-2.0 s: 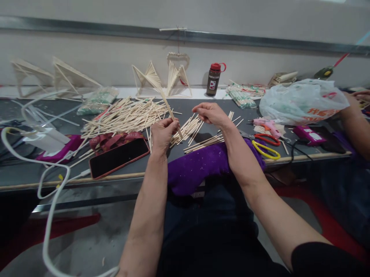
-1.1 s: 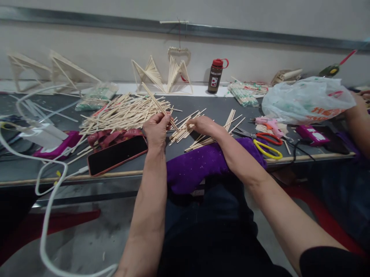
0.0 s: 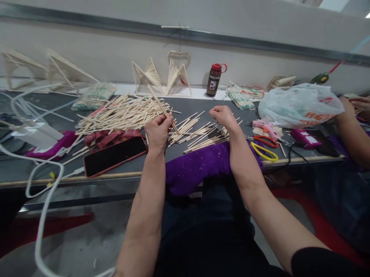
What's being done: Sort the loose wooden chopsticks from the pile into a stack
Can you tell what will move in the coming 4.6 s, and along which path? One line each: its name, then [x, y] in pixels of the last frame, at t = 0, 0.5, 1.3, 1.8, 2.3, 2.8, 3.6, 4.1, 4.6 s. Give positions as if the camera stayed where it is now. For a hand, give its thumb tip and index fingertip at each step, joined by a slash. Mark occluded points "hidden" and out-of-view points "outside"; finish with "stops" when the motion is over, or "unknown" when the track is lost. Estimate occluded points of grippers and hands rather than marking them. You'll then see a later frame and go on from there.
right hand: [212, 113]/[209, 115] [211, 126]/[208, 126] [201, 122]/[198, 122] [194, 126]/[188, 127] [198, 131]/[194, 133] unknown

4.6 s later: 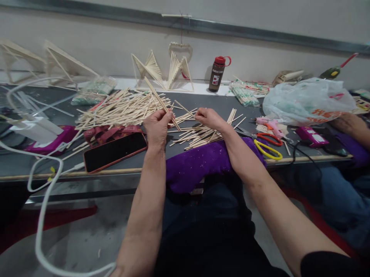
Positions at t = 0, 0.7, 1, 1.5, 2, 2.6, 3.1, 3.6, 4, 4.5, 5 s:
bundle of wooden chopsticks: [162, 104] [147, 103] [146, 103] [149, 102] [153, 102] [153, 102] [153, 102] [154, 102] [156, 102] [143, 107] [136, 108]
left hand: [172, 113]/[172, 112] [158, 107]/[159, 108] [158, 107]/[159, 108] [162, 107]/[163, 110] [164, 109]/[165, 108] [165, 108]/[165, 109] [165, 109]/[166, 109] [166, 109]/[166, 109] [168, 109]/[168, 109] [157, 114]/[157, 113] [151, 114]/[151, 114]
right hand: [197, 118]/[196, 120] [192, 128]/[190, 129] [188, 121]/[181, 122] [207, 111]/[202, 111] [200, 111]/[196, 111] [206, 113]/[202, 113] [213, 121]/[210, 121] [209, 114]/[205, 112] [219, 129]/[213, 131] [209, 132]/[206, 132] [187, 124]/[186, 123]

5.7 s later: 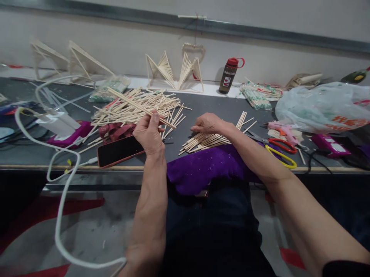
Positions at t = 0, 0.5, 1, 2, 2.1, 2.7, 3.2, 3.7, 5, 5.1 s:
bundle of wooden chopsticks: [142, 109] [147, 108] [166, 108] [184, 107] [182, 105] [185, 109] [184, 107] [181, 106] [184, 106] [184, 106]
short wooden stick: hidden hidden [190, 124] [193, 109] [190, 120] [192, 125] [193, 123] hidden hidden hidden
left hand: [157, 113]/[157, 112] [161, 113]/[161, 113] [175, 112]/[175, 112] [192, 113]/[189, 116] [192, 113]/[188, 117] [193, 117]/[191, 120] [193, 116]/[190, 120] [190, 113]/[187, 117] [184, 120]/[189, 118] [184, 120]/[189, 119]

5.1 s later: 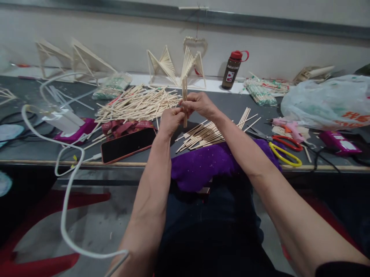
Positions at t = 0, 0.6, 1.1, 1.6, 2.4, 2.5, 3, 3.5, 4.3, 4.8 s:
bundle of wooden chopsticks: [185, 102] [186, 104] [174, 98] [162, 99] [162, 91] [159, 93] [157, 99] [159, 100] [154, 93] [146, 92]
left hand: [185, 116]/[190, 115] [187, 117]/[191, 117] [183, 108]/[184, 109] [172, 101]/[174, 103] [173, 98]/[176, 100] [171, 98]/[173, 99] [166, 100]/[167, 99] [166, 101]/[167, 101] [167, 97]/[168, 98] [159, 96]/[162, 98]
right hand: [179, 103]/[181, 107] [183, 107]/[187, 112] [186, 105]/[187, 110] [181, 119]/[186, 123] [186, 117]/[184, 121] [187, 117]/[185, 121] [183, 116]/[181, 117] [183, 116]/[184, 116] [196, 112]/[195, 113] [195, 129]/[196, 129]

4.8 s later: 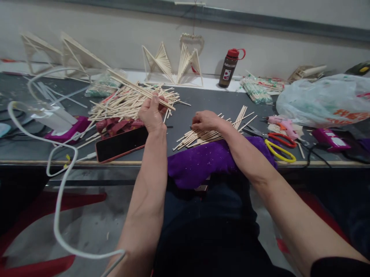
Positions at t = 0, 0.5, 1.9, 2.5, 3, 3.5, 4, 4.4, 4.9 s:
bundle of wooden chopsticks: [142, 90] [127, 89] [131, 91] [134, 91] [130, 91] [133, 90] [150, 92] [177, 96] [171, 95]
single wooden chopstick: hidden hidden [182, 116] [172, 115] [180, 114] [173, 117] [183, 98] [182, 99] [177, 98]
left hand: [156, 94]/[159, 96] [144, 92]/[148, 95] [148, 96]/[152, 100] [149, 96]/[154, 99] [149, 98]/[152, 99] [150, 97]/[154, 100] [164, 99]/[166, 103] [186, 101]/[186, 105] [181, 104]/[181, 104]
right hand: [193, 127]/[193, 128] [196, 128]/[199, 129] [206, 117]/[202, 118] [190, 119]/[188, 120] [196, 116]/[195, 116] [189, 115]/[189, 116] [193, 111]/[190, 112] [190, 110]/[189, 111] [188, 115]/[186, 116]

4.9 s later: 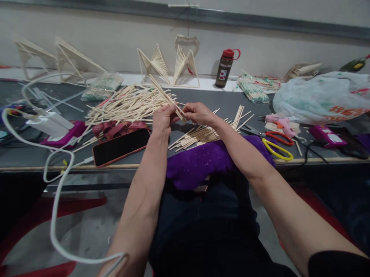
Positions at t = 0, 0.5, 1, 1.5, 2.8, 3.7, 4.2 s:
single wooden chopstick: [173, 100] [171, 103] [171, 101] [172, 93] [170, 97] [169, 97] [169, 94]
right hand: [184, 116]/[183, 118] [182, 107]/[185, 114] [183, 117]/[188, 121] [185, 117]/[183, 118] [197, 126]/[192, 127] [192, 112]/[188, 109] [191, 104]/[185, 103]

